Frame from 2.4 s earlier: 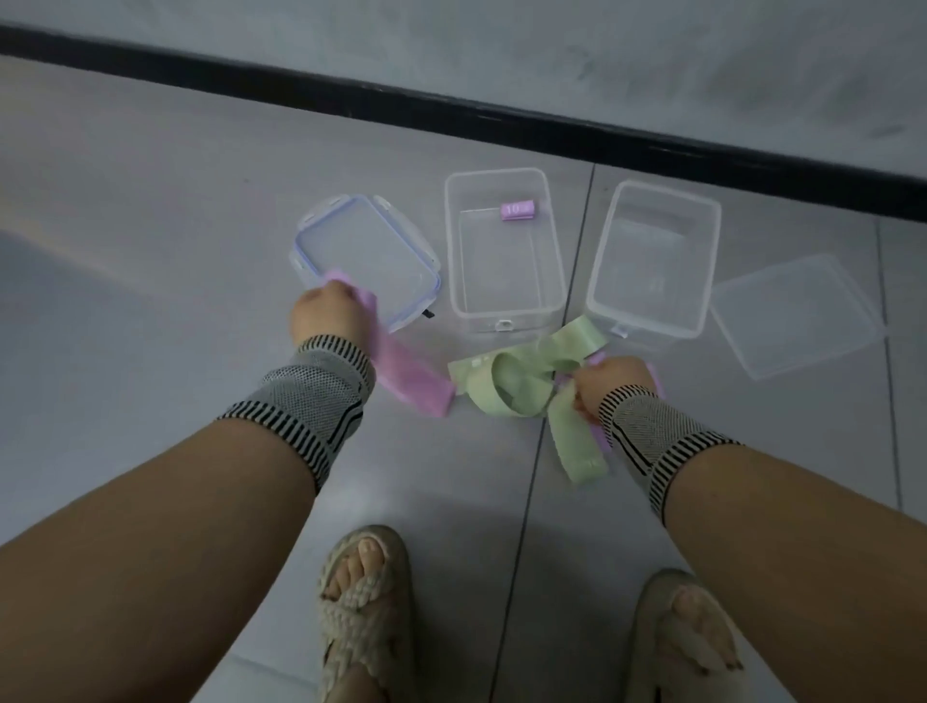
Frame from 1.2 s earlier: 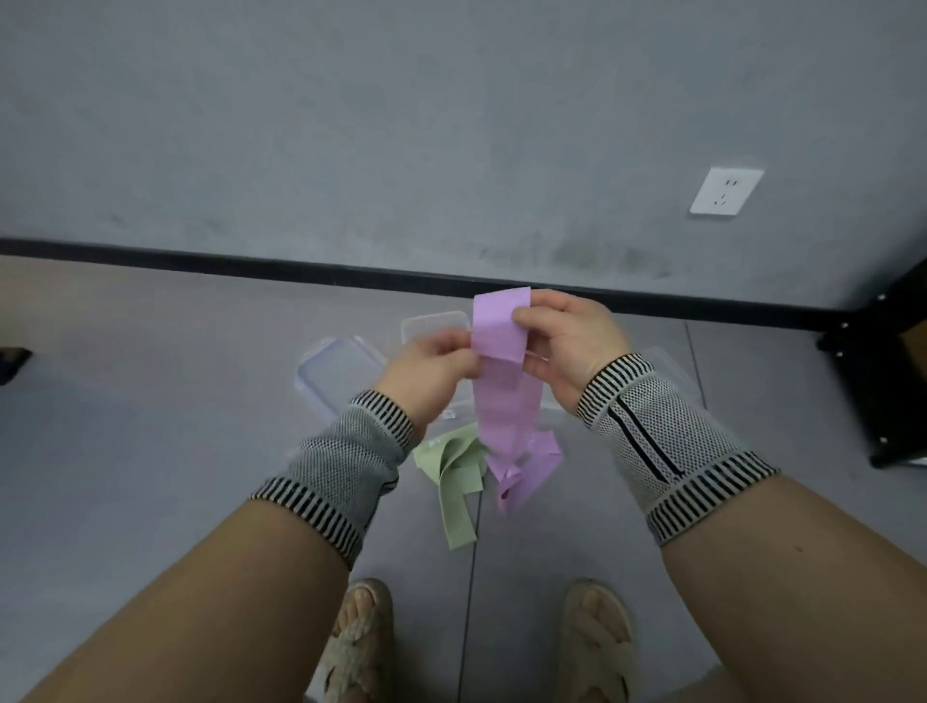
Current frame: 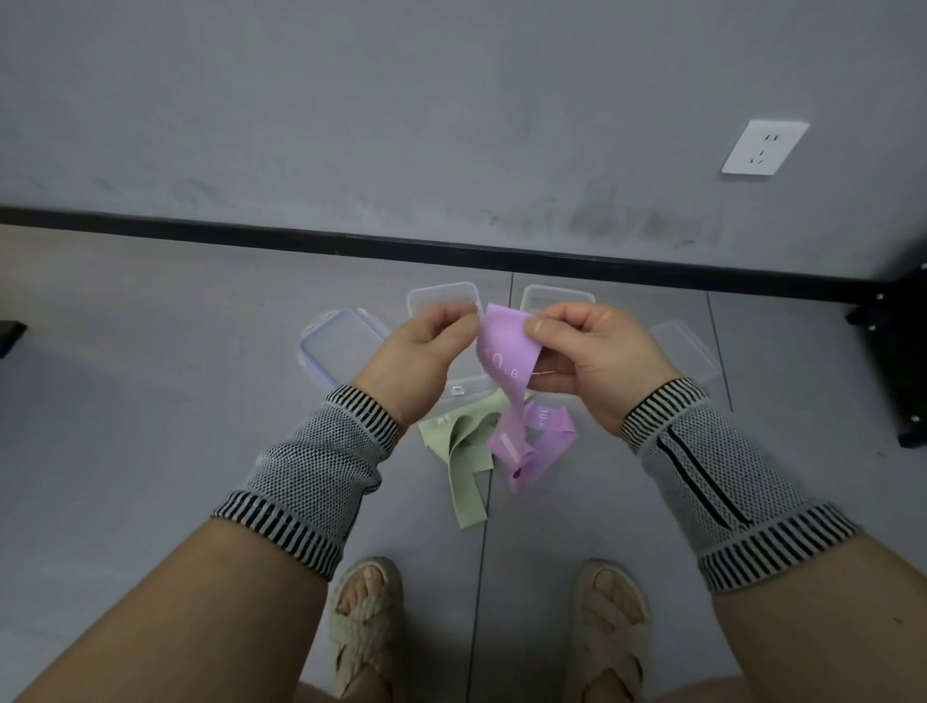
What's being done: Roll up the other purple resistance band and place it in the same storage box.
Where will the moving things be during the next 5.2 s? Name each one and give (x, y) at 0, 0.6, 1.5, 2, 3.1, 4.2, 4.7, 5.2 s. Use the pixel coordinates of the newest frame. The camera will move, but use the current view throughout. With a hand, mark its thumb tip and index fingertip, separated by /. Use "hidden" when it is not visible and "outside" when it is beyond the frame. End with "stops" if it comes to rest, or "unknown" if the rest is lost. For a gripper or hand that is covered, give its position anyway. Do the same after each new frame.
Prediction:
purple resistance band: (508, 362) (524, 372) (462, 344) (429, 390) (535, 386) (503, 380) (492, 396) (498, 386)
left hand: (473, 318)/(485, 315) (509, 341)/(537, 340) (403, 284)/(446, 286) (330, 314)/(359, 302) (522, 400)/(536, 350) (492, 340)/(504, 348) (497, 342)/(495, 341) (497, 347)/(496, 355)
right hand: (520, 327)/(521, 337) (530, 308)/(535, 322) (486, 392)/(485, 392) (511, 434)/(508, 439) (527, 363)/(527, 357) (508, 353)/(518, 348) (514, 342)/(515, 343) (515, 348)/(508, 339)

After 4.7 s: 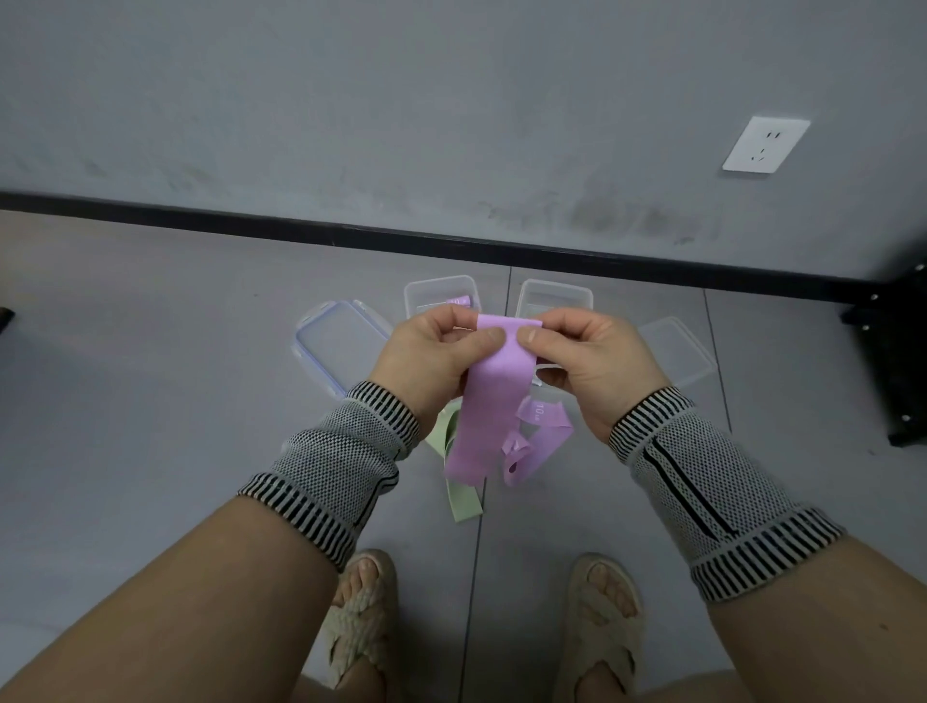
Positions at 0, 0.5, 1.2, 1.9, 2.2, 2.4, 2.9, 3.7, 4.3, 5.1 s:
purple resistance band: (492, 388) (498, 379) (486, 390) (487, 390) (490, 387) (492, 405) (486, 398) (499, 399) (499, 408) (512, 396)
left hand: (498, 334)/(496, 334) (498, 340)/(497, 348) (491, 348)/(499, 350) (489, 339)/(492, 348) (496, 340)/(497, 347) (496, 346)/(497, 353) (491, 353)/(497, 357) (496, 355)/(500, 346) (504, 357)/(500, 354) (503, 345)/(498, 357)
right hand: (516, 335)/(517, 336) (517, 341)/(510, 332) (511, 348)/(497, 342) (506, 334)/(502, 336) (510, 343)/(510, 343) (509, 348)/(507, 350) (507, 353)/(502, 358) (514, 349)/(514, 354) (512, 355)/(514, 352) (520, 345)/(527, 336)

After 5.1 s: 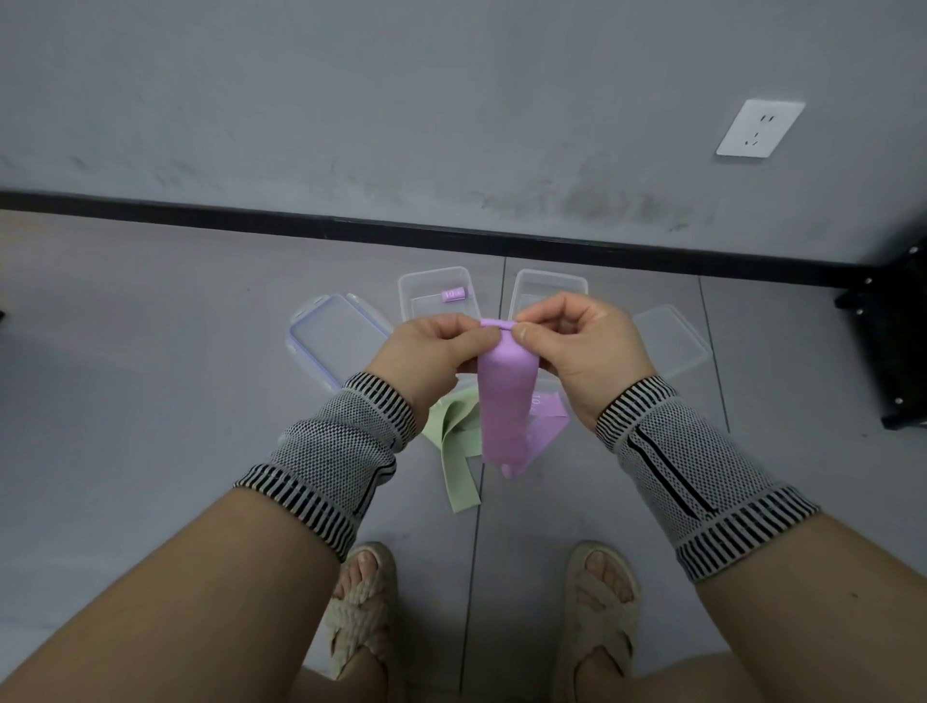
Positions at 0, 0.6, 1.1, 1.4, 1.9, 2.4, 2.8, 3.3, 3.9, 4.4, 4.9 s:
purple resistance band: (505, 386) (492, 378) (496, 382) (497, 377) (496, 374) (498, 378) (483, 367) (502, 382) (515, 360) (488, 339) (484, 303)
left hand: (496, 335)/(490, 346) (495, 326)/(499, 331) (497, 330)/(502, 333) (488, 330)/(493, 321) (480, 320)/(490, 325) (482, 313)/(490, 322) (470, 318)/(477, 308) (487, 327)/(490, 324) (491, 330)/(492, 314) (494, 290)/(492, 286) (497, 246)/(492, 229)
right hand: (512, 334)/(519, 325) (510, 326)/(511, 319) (509, 333)/(514, 325) (510, 331)/(511, 324) (515, 329)/(518, 319) (514, 329)/(519, 318) (512, 329)/(515, 313) (514, 333)/(514, 315) (517, 329)/(520, 314) (500, 296)/(503, 282) (502, 248)/(507, 225)

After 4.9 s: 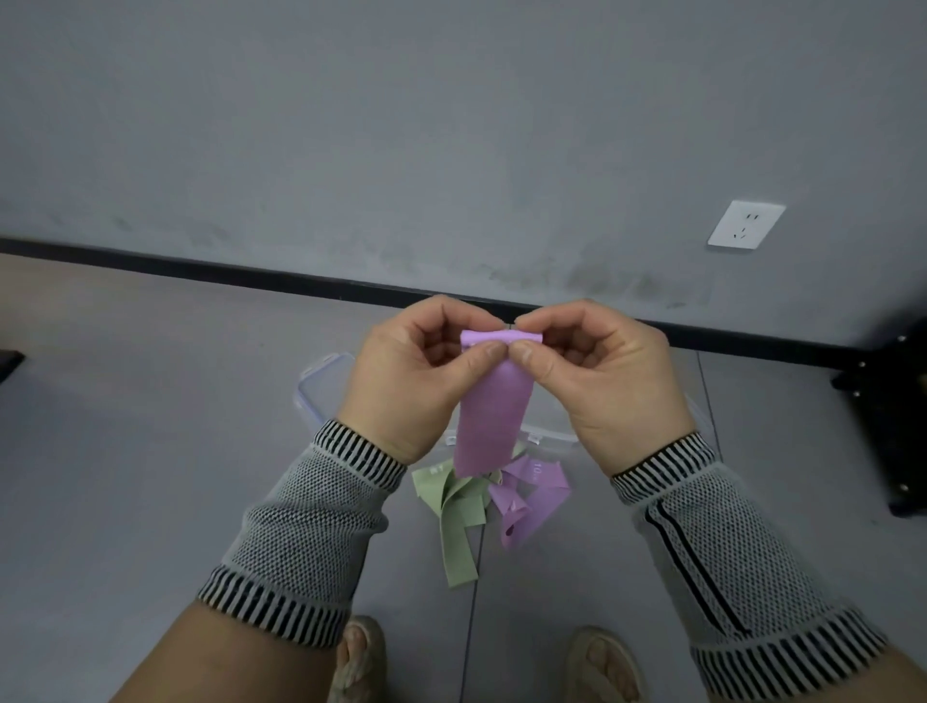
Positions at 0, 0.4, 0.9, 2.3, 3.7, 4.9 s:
purple resistance band: (492, 396) (521, 389) (498, 398) (481, 433) (500, 411) (488, 415)
left hand: (506, 344)/(502, 331) (507, 345)/(502, 321) (497, 350)/(503, 329) (496, 394)/(505, 365) (490, 368)/(492, 353) (492, 383)/(497, 360)
right hand: (511, 347)/(516, 328) (522, 337)/(525, 323) (522, 354)/(527, 328) (492, 466)/(483, 391) (520, 375)/(523, 350) (513, 414)/(508, 365)

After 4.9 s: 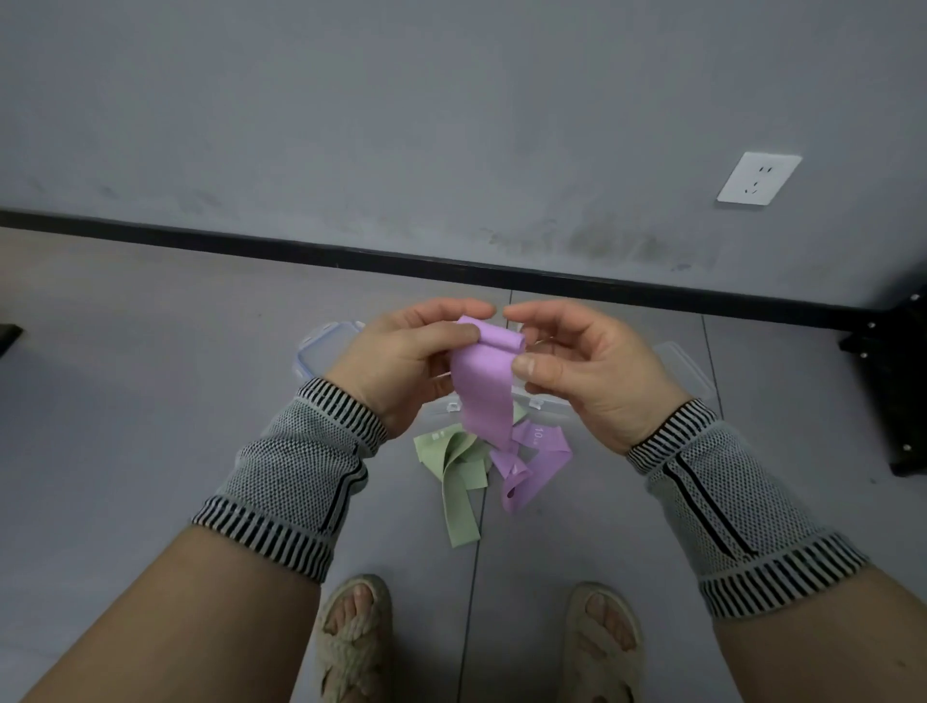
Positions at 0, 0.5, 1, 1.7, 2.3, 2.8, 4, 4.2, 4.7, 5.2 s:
purple resistance band: (485, 373) (463, 428) (478, 388) (502, 375) (511, 369) (505, 365) (501, 350) (510, 348) (498, 345) (499, 340)
left hand: (489, 340)/(494, 317) (481, 398)/(502, 373) (494, 360)/(485, 330) (489, 336)/(486, 321) (489, 327)/(484, 306) (490, 332)/(492, 308) (492, 328)/(491, 302) (493, 328)/(491, 297) (495, 330)/(504, 300) (497, 320)/(481, 275)
right hand: (510, 371)/(505, 320) (494, 452)/(456, 390) (499, 404)/(483, 335) (525, 342)/(526, 318) (527, 336)/(532, 316) (529, 337)/(537, 306) (524, 323)/(528, 301) (521, 325)/(527, 303) (512, 348)/(526, 324) (504, 344)/(525, 333)

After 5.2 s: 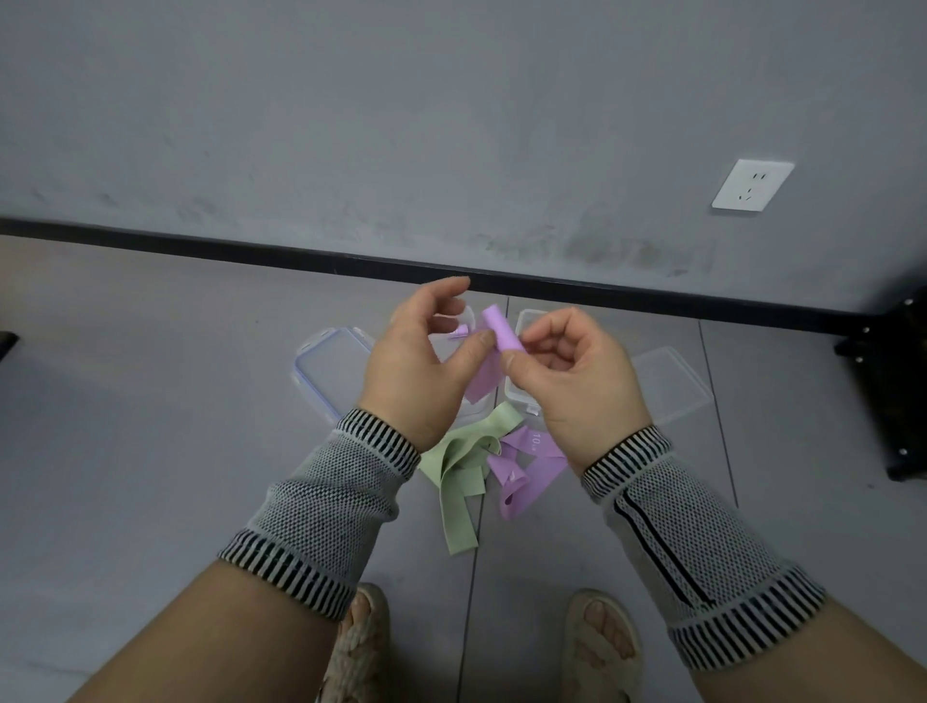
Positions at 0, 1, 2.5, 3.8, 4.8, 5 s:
purple resistance band: (494, 348) (456, 380) (483, 373) (500, 367) (502, 382) (513, 389)
left hand: (492, 328)/(476, 284) (490, 356)/(475, 359) (503, 342)/(495, 337) (472, 328)/(479, 331) (499, 368)/(496, 347) (499, 370)/(498, 343)
right hand: (499, 351)/(520, 341) (483, 411)/(484, 317) (519, 368)/(524, 336) (525, 342)/(503, 338) (520, 354)/(518, 339) (521, 352)/(524, 343)

